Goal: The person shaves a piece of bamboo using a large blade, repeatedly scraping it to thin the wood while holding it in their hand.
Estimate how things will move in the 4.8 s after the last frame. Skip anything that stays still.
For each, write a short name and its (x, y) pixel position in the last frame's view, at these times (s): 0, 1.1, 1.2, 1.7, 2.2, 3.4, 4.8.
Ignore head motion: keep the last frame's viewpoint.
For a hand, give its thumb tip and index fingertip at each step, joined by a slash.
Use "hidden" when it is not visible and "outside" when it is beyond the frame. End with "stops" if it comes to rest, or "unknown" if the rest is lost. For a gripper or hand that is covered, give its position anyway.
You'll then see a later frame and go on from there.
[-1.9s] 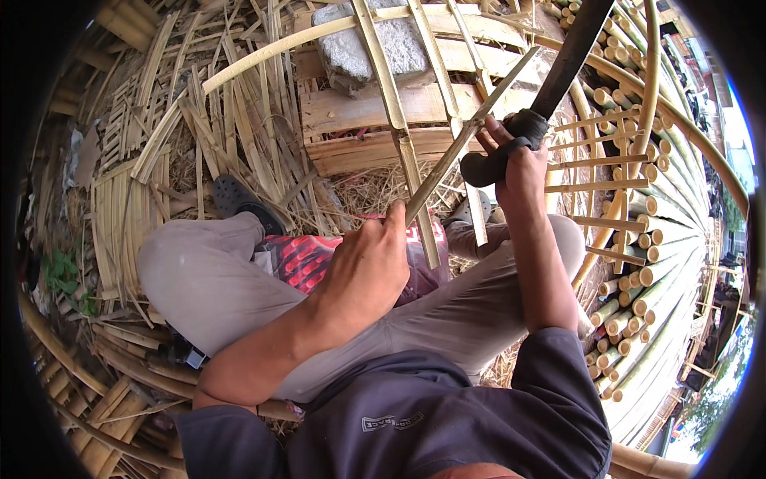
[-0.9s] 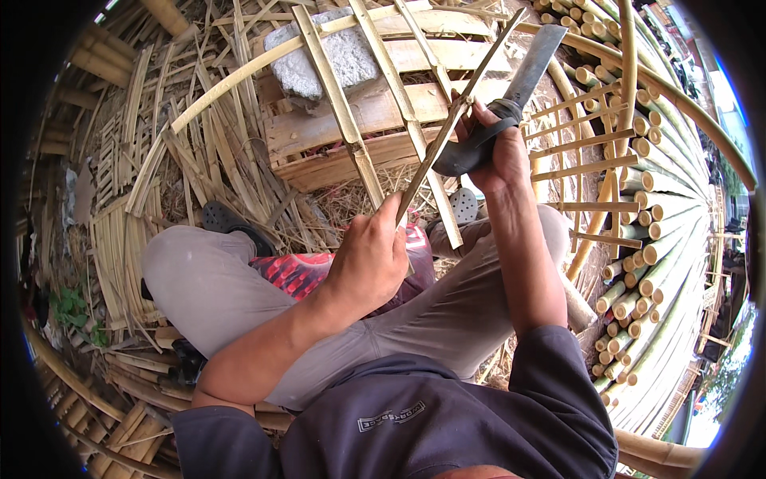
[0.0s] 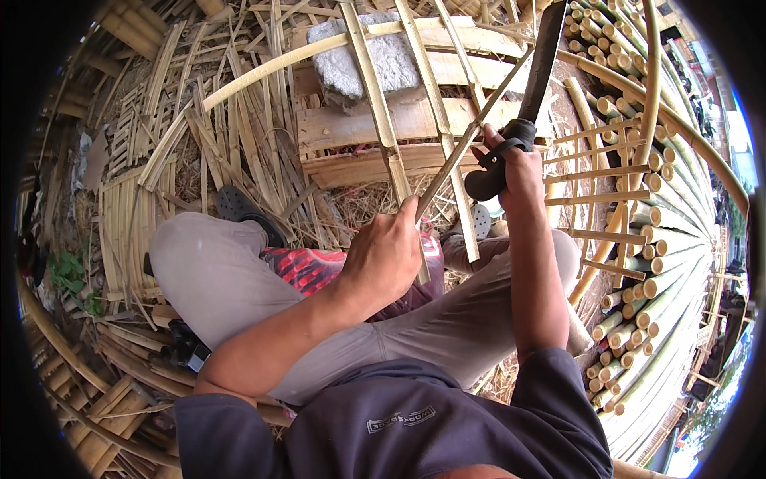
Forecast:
flat split bamboo strip: (462, 146) (460, 152) (461, 154) (460, 157) (464, 160) (120, 270) (237, 160)
machete with black handle: (535, 93) (541, 88) (544, 88) (535, 89) (543, 91) (382, 173) (313, 119)
left hand: (411, 233)/(413, 206) (411, 230)/(416, 226) (411, 231)/(416, 226) (407, 234)/(411, 230) (403, 241)/(405, 235) (135, 277)/(143, 242) (255, 205)/(258, 187)
right hand: (488, 127)/(497, 135) (482, 134)/(497, 135) (486, 132)/(498, 132) (483, 141)/(500, 139) (494, 143)/(509, 135) (381, 270)/(407, 253) (337, 140)/(337, 121)

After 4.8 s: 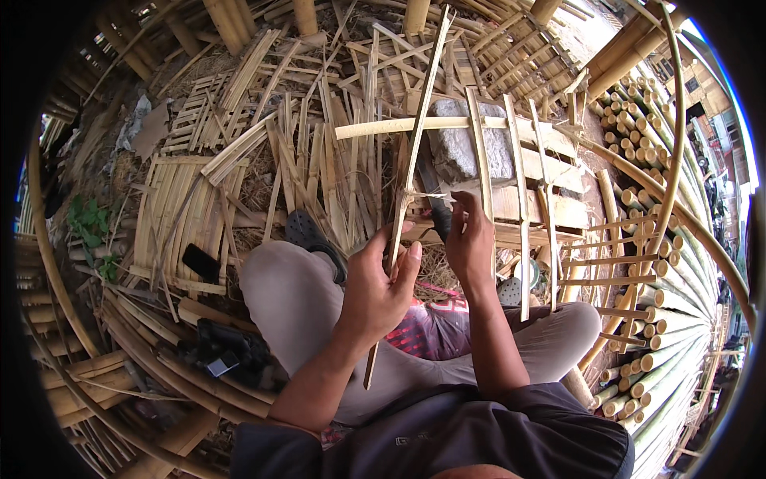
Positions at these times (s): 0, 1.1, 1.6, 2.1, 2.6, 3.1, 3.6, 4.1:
flat split bamboo strip: (405, 204) (415, 208) (401, 219) (384, 225) (397, 229) (402, 232) stops
machete with black handle: (430, 182) (433, 190) (433, 190) (433, 190) (433, 190) (436, 195) (436, 197) (448, 230)
left hand: (419, 246)/(412, 231) (411, 233)/(424, 231) (388, 231)/(418, 238) (371, 242)/(404, 244) (387, 251)/(412, 254) (387, 253)/(420, 258) (385, 254)/(423, 264) (384, 265)/(417, 269)
right hand: (456, 209)/(460, 193) (593, 204)/(588, 223) (634, 217)/(662, 232) (661, 239)/(660, 241) (512, 221)/(512, 218) (440, 237)/(456, 207) (439, 231)/(455, 209) (463, 293)/(496, 258)

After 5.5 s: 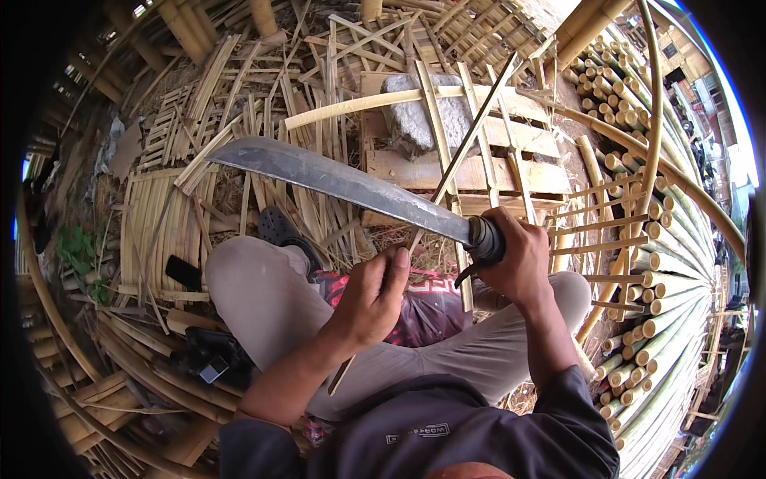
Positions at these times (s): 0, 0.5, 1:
flat split bamboo strip: (431, 206) (423, 221) (424, 226)
machete with black handle: (377, 195) (382, 209) (390, 204)
right hand: (475, 254)/(482, 221) (471, 250)/(480, 218) (483, 223)/(492, 198)

